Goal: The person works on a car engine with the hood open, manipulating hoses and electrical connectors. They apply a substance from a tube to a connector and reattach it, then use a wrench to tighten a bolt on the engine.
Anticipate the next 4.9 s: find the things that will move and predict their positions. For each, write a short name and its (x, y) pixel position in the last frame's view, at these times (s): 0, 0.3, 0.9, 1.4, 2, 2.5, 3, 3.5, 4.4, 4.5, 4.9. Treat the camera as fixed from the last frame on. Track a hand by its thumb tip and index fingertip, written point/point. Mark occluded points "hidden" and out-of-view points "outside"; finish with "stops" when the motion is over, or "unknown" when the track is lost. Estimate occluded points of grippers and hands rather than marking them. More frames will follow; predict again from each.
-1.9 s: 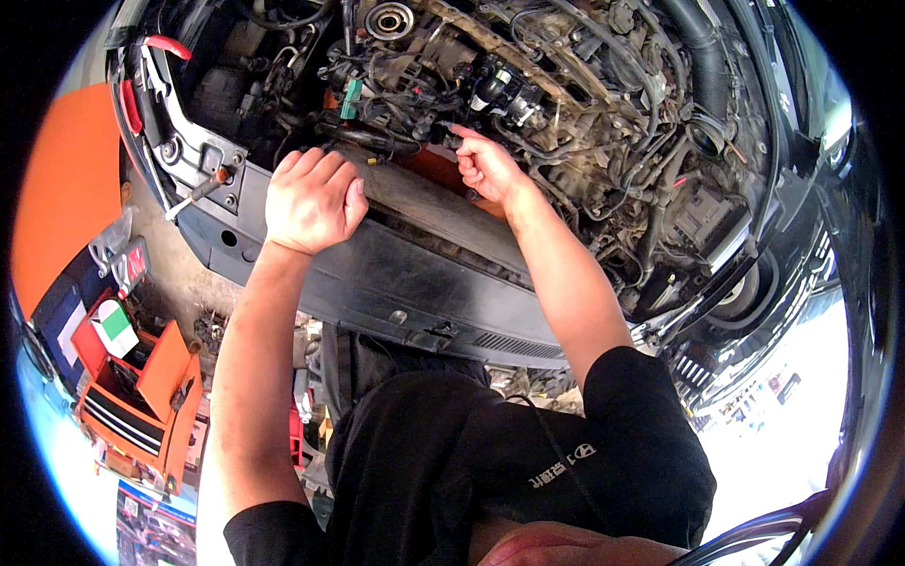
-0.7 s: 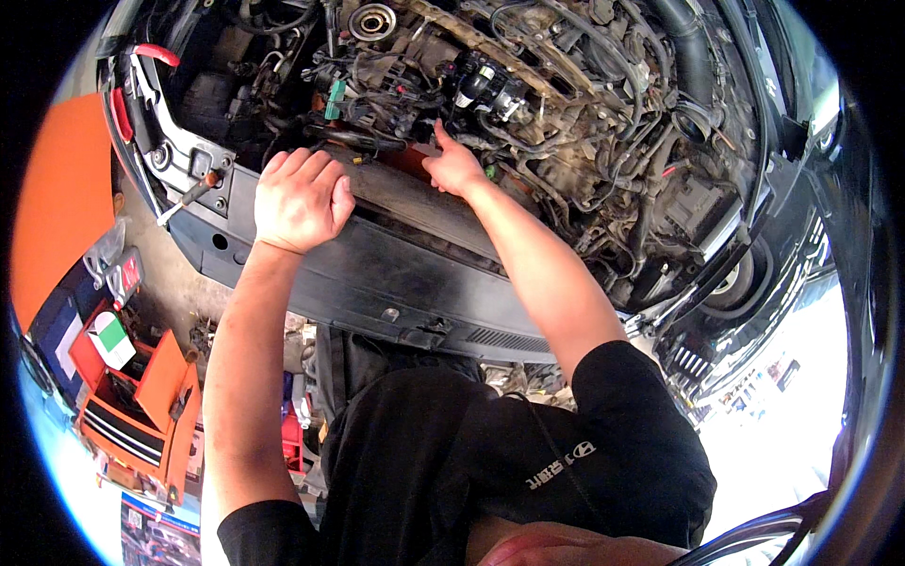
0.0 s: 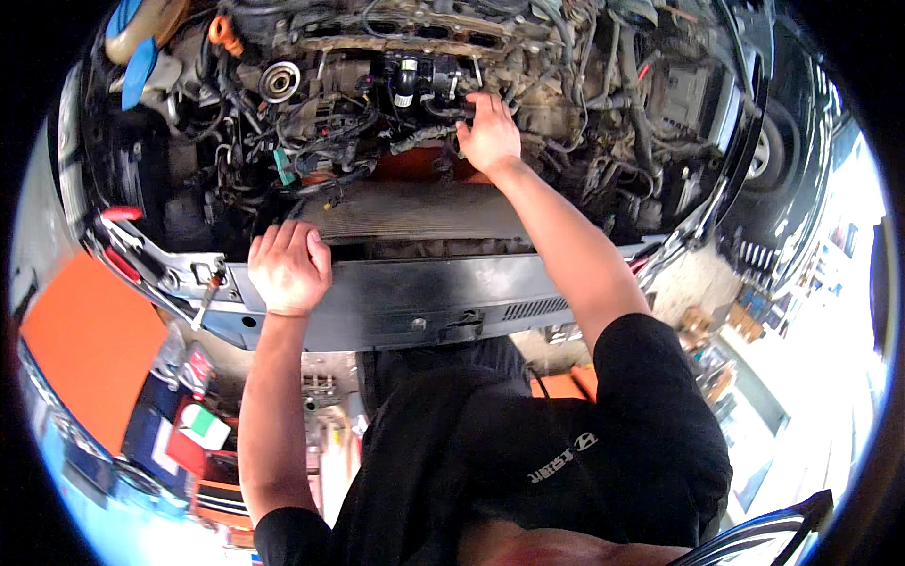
left hand: (317, 230)/(313, 234) (434, 183)/(425, 188) (401, 144)/(412, 146) (405, 144)/(427, 151) (403, 135)/(423, 145) (397, 140)/(414, 144) (396, 140)/(411, 146) (390, 136)/(409, 147) (418, 120)/(432, 127) stops
right hand: (463, 125)/(474, 100) (459, 125)/(478, 99) (452, 123)/(486, 84) (465, 127)/(502, 76) (464, 124)/(494, 74) (459, 129)/(491, 78) (456, 129)/(492, 80) (449, 126)/(487, 82) (445, 121)/(480, 82) stops

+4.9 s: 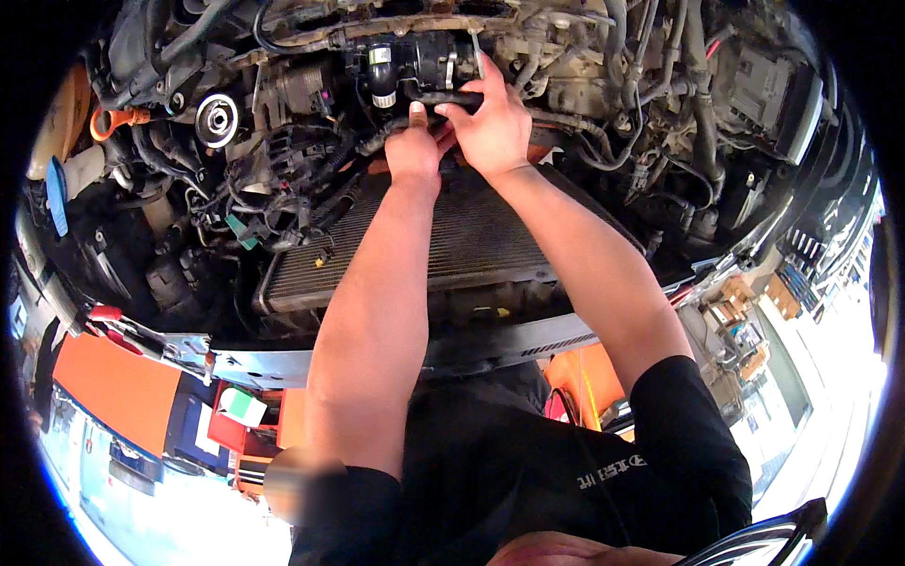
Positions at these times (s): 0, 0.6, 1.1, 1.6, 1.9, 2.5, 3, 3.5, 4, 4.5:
black engine wiring harness: (394, 127) (383, 134) (380, 134) (385, 134) (379, 139) (375, 135) (373, 136) (398, 125) (398, 120) (404, 113)
left hand: (416, 105)/(430, 110) (347, 237)/(324, 261) (286, 206)/(288, 225) (281, 220)/(280, 195) (271, 218)/(271, 190) (278, 194)/(281, 182) (282, 193)/(281, 179) (289, 220)/(289, 199) (388, 119)/(404, 126) (386, 118)/(398, 118)
right hand: (446, 109)/(484, 56) (439, 142)/(433, 113) (405, 130)/(401, 109) (403, 130)/(395, 105) (402, 131)/(396, 106) (398, 132)/(392, 114) (395, 132)/(390, 115) (481, 116)/(492, 95) (463, 96)/(478, 83) (458, 94)/(477, 78)

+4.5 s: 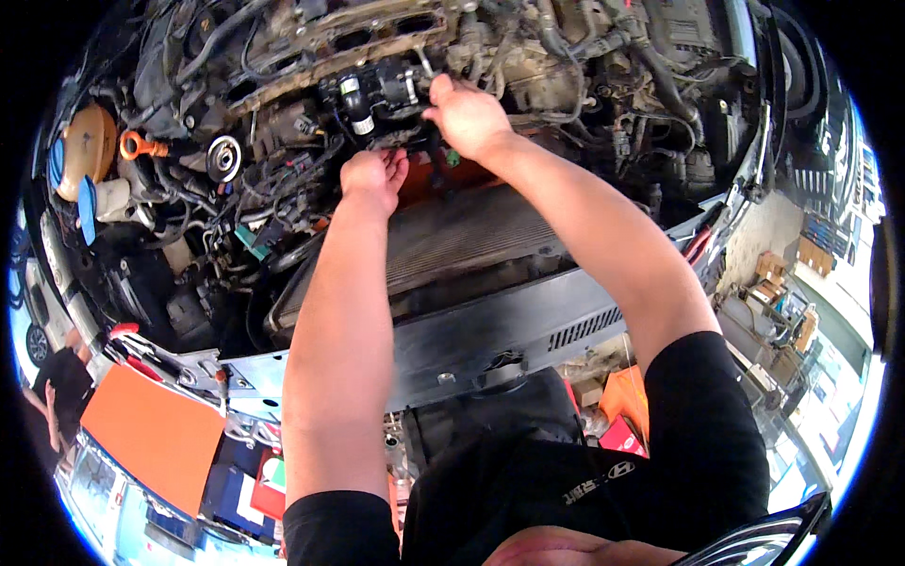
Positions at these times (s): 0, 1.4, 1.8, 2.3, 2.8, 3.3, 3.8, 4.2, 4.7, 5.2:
stained rag: hidden (294, 564) (294, 564) (294, 564) (294, 564) (284, 562) outside outside outside outside
left hand: (372, 151)/(383, 149) (381, 460)/(376, 457) (340, 469)/(339, 463) (324, 504)/(326, 501) (294, 542)/(297, 545) (295, 564)/(298, 565) outside outside outside outside
right hand: (426, 113)/(438, 95) (294, 481)/(302, 478) (230, 506)/(239, 504) (217, 517)/(226, 512) (239, 526)/(245, 521) (264, 563)/(263, 554) outside outside outside outside

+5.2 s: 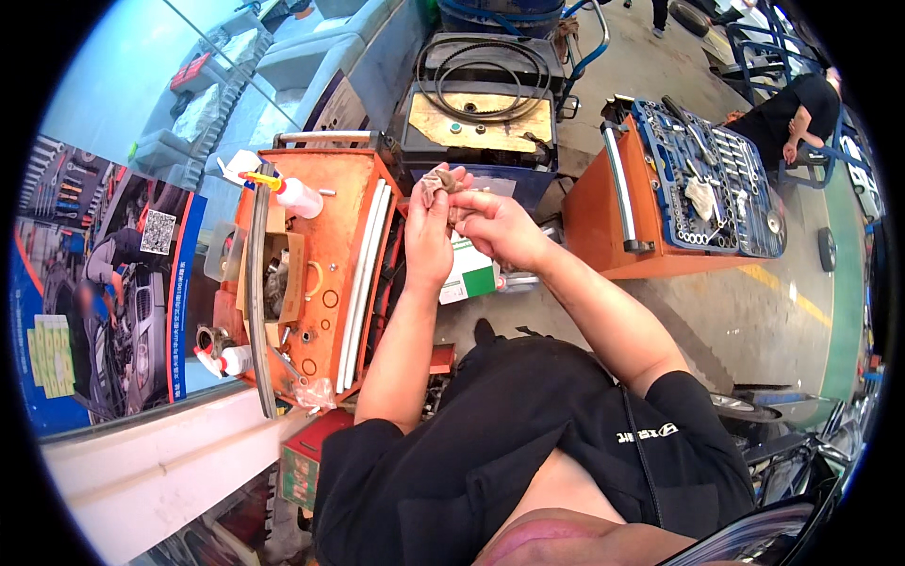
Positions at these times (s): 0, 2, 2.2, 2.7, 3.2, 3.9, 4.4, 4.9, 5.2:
stained rag: (443, 190) (477, 217) (466, 215) (332, 150) (626, 276) (689, 376) (694, 361) (574, 282) (351, 179)
left hand: (435, 189)/(443, 167) (453, 194)/(480, 185) (456, 195)/(469, 189) (342, 156)/(335, 145) (596, 261)/(595, 262) (670, 374)/(672, 367) (674, 350)/(681, 348) (549, 241)/(549, 244) (330, 164)/(307, 164)
right hand: (459, 229)/(440, 203) (514, 202)/(488, 197) (483, 217)/(463, 205) (545, 216)/(530, 220) (658, 292)/(641, 294) (681, 389)/(675, 382) (687, 369)/(683, 362) (626, 330)/(630, 310) (607, 345)/(607, 328)

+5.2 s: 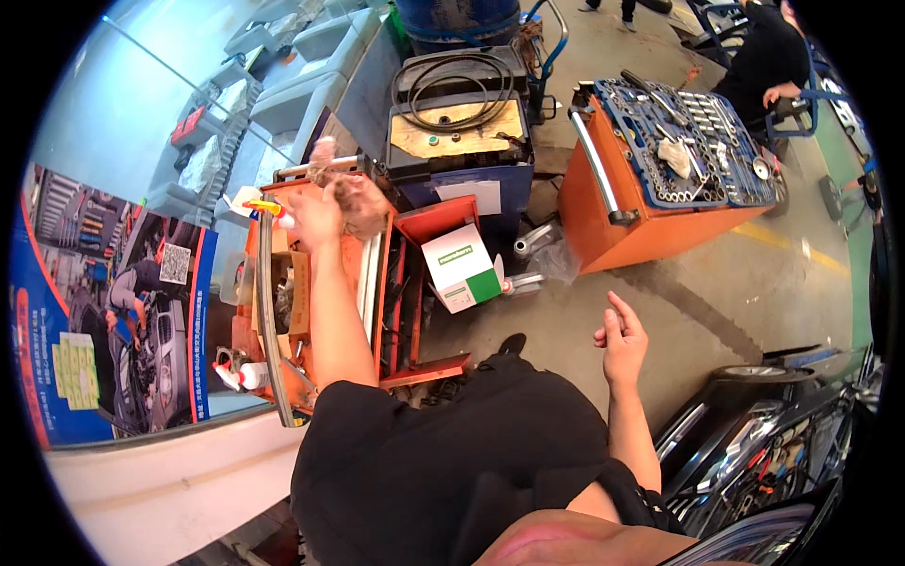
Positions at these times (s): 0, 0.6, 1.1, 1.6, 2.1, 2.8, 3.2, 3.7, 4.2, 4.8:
left hand: (330, 184)/(311, 187) (636, 420)/(641, 421) (672, 506)/(676, 506) (742, 508)/(747, 508) (786, 428)/(802, 416) (788, 429)/(804, 422) unknown
right hand: (610, 312)/(609, 296) (653, 494)/(652, 490) (623, 559)/(624, 552) outside (773, 532)/(777, 528) (817, 463)/(820, 462) (814, 469)/(812, 473) (817, 466)/(821, 457) (809, 483)/(809, 479) (804, 493)/(802, 492)

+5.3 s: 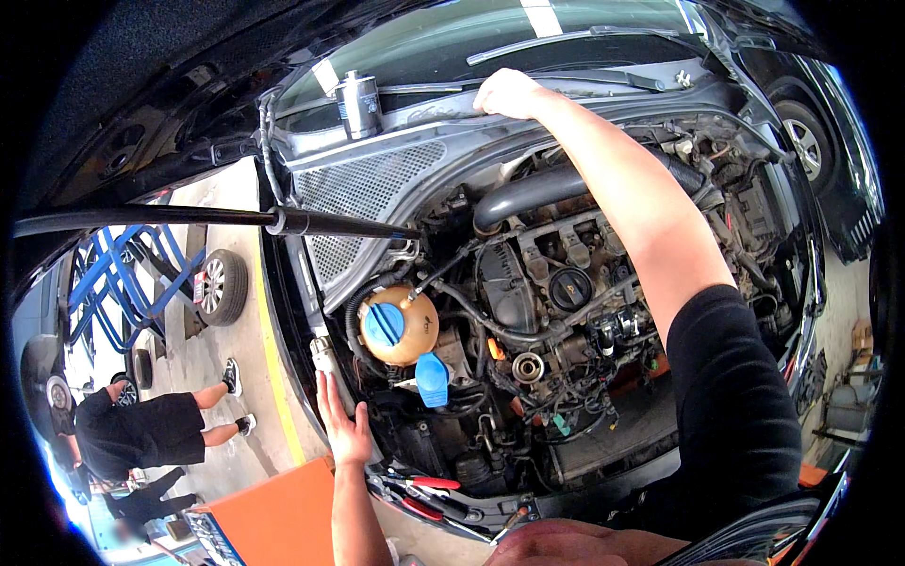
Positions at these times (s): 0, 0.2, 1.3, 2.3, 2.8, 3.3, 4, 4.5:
right hand: (479, 105)/(483, 106) (484, 100)/(476, 98) (505, 110)/(490, 110) (490, 105)/(479, 110) (510, 99)/(502, 99) (507, 111)/(496, 112) (514, 92)/(505, 92) (553, 394)/(538, 394)

